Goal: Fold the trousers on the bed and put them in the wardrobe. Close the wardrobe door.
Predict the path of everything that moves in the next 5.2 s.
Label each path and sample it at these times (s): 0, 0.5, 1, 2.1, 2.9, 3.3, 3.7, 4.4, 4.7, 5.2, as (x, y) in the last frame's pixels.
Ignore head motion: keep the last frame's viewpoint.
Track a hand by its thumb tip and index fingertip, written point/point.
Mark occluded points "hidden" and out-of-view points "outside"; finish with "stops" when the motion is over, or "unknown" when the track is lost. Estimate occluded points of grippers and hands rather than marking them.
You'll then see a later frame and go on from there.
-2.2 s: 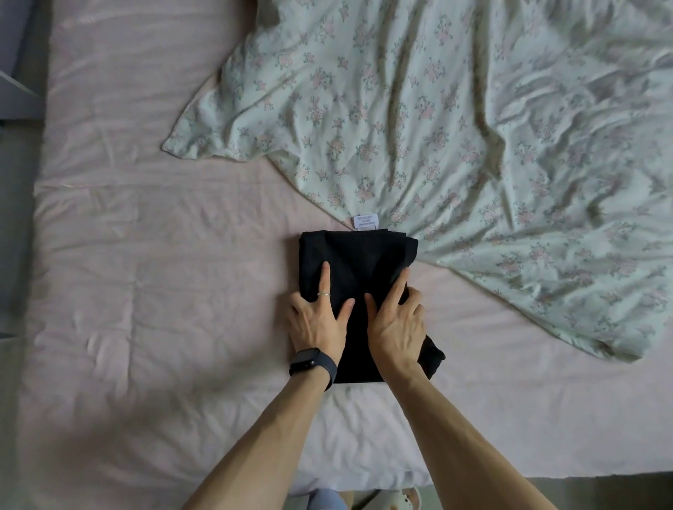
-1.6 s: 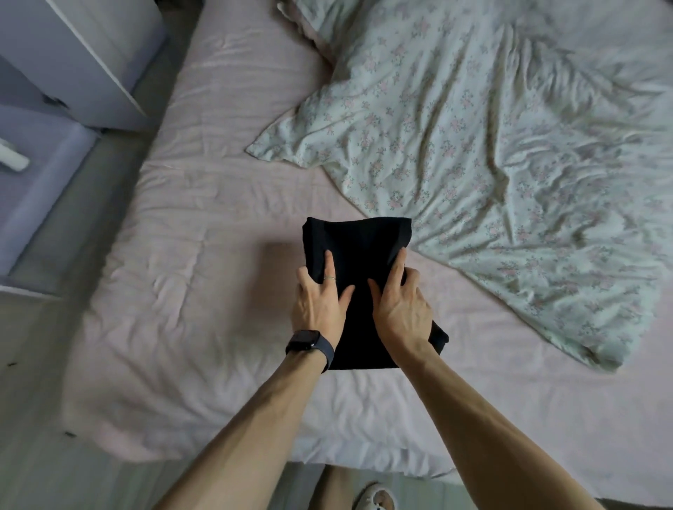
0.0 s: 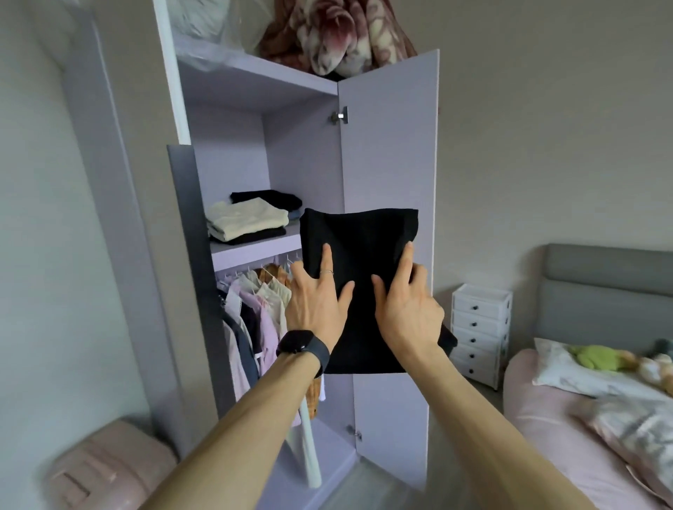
folded black trousers: (364, 289) (330, 243) (282, 211) (264, 206) (270, 193) stops
plain wardrobe door without handle: (387, 263) (387, 263) (387, 263) (387, 263) (387, 263) (387, 263) (387, 263) (396, 231) (396, 235) (369, 234)
left hand: (349, 279)/(322, 241) (325, 225)/(308, 209) (279, 197)/(265, 183) (260, 193)/(248, 190) (279, 199)/(273, 195) (313, 237)/(310, 232) (378, 278)/(375, 270) (422, 266)/(412, 252) (414, 273)/(401, 258) (360, 285)/(360, 276)
right hand: (378, 277)/(413, 247) (342, 223)/(357, 206) (294, 195)/(305, 180) (268, 191)/(273, 178) (286, 197)/(284, 190) (338, 232)/(335, 228) (403, 269)/(400, 262) (432, 240)/(428, 239) (414, 247)/(414, 242) (357, 257)/(358, 235)

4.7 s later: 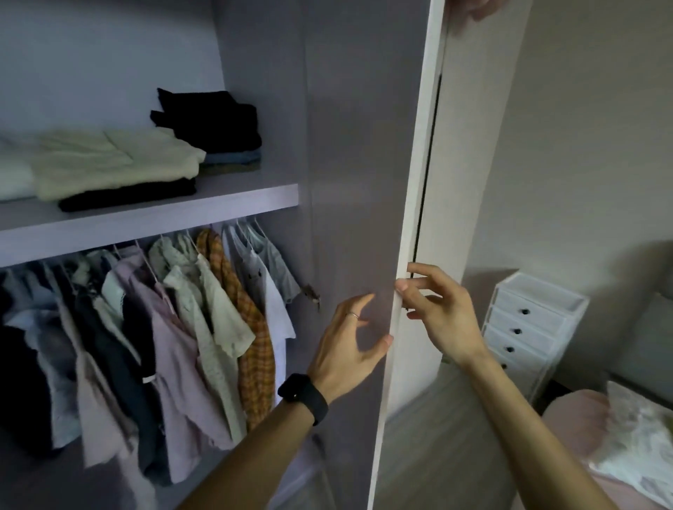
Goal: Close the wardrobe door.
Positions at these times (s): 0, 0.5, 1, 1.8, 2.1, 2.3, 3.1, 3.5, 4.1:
plain wardrobe door without handle: (363, 242) (291, 244) (267, 217) (262, 199) (253, 208) (252, 211) (240, 187) stops
left hand: (390, 337)/(371, 293) (258, 349)/(253, 335) (180, 321)/(179, 312) (152, 285)/(132, 256) (153, 287)/(132, 254) (144, 305)/(137, 265) outside unknown
right hand: (397, 282)/(401, 268) (241, 298)/(257, 241) (154, 273)/(164, 222) (152, 243)/(148, 210) (155, 243)/(149, 210) (179, 253)/(153, 222) outside unknown

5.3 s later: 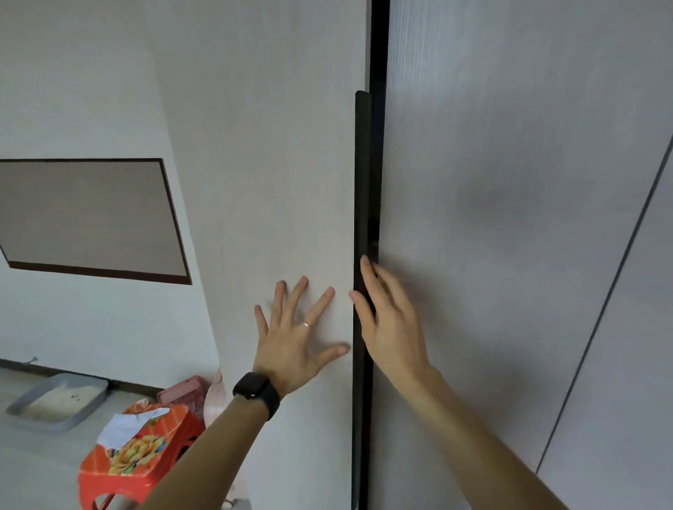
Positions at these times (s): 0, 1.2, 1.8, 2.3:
wardrobe door with long black handle: (282, 263) (280, 233) stops
left hand: (345, 342)/(325, 285) (375, 298)/(366, 288) (376, 293)/(363, 279) (376, 291)/(352, 244)
right hand: (359, 290)/(369, 258) (405, 228)/(416, 192) (404, 228)/(415, 191) (374, 237)/(410, 189)

